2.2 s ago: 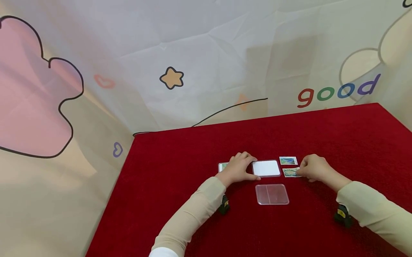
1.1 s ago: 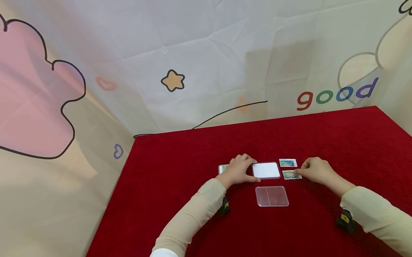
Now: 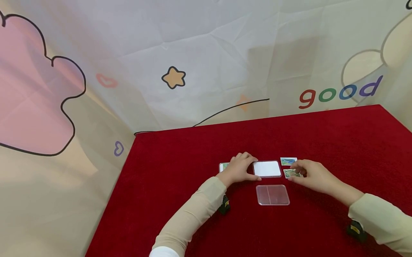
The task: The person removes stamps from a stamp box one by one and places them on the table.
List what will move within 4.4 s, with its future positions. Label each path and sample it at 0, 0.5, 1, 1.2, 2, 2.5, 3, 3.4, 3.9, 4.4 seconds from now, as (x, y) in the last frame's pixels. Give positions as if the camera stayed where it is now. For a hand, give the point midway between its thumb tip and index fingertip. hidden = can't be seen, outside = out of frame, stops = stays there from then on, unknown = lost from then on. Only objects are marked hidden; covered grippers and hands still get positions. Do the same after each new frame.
clear plastic box lid: (273, 195) (273, 195) (273, 195) (273, 195) (273, 195) (274, 196) (274, 192) (275, 187) (273, 181) (271, 176)
right hand: (285, 172) (277, 180) (274, 189) (274, 192) (275, 192) (276, 192) (276, 189) (276, 184) (275, 178) (273, 173)

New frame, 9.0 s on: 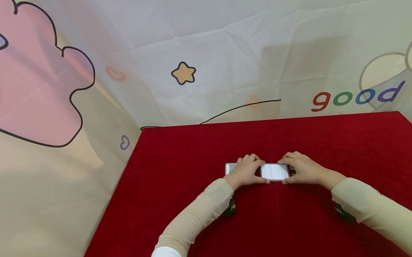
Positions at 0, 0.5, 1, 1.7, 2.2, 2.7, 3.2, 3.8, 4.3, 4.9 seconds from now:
clear plastic box lid: (231, 168) (231, 168) (231, 168) (231, 168) (231, 168) (231, 168) (238, 177) stops
left hand: (265, 169) (266, 169) (265, 167) (250, 162) (238, 164) (236, 167) (236, 169) stops
right hand: (277, 171) (277, 170) (276, 169) (268, 163) (255, 162) (246, 167) stops

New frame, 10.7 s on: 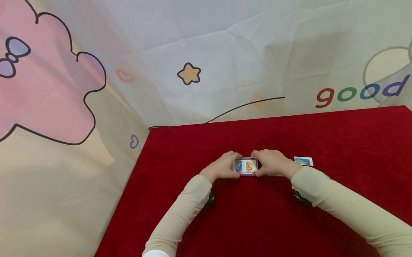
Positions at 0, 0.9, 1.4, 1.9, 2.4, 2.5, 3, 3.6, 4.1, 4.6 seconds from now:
clear plastic box lid: (246, 166) (246, 165) (245, 166) (245, 170) (246, 176) (245, 177) (245, 184) (246, 190) stops
left hand: (241, 163) (241, 161) (240, 163) (240, 167) (240, 173) (240, 174) (240, 180) (241, 186) stops
right hand: (252, 163) (253, 162) (253, 164) (252, 168) (253, 173) (253, 174) (253, 182) (254, 188) stops

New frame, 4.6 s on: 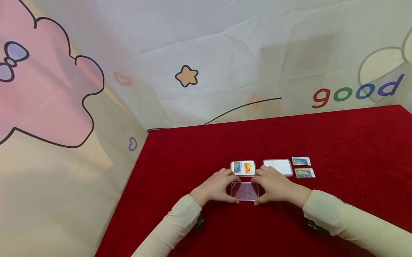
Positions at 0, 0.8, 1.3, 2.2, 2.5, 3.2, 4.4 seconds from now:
left hand: (239, 187) (237, 170) (237, 165) stops
right hand: (252, 189) (249, 169) stops

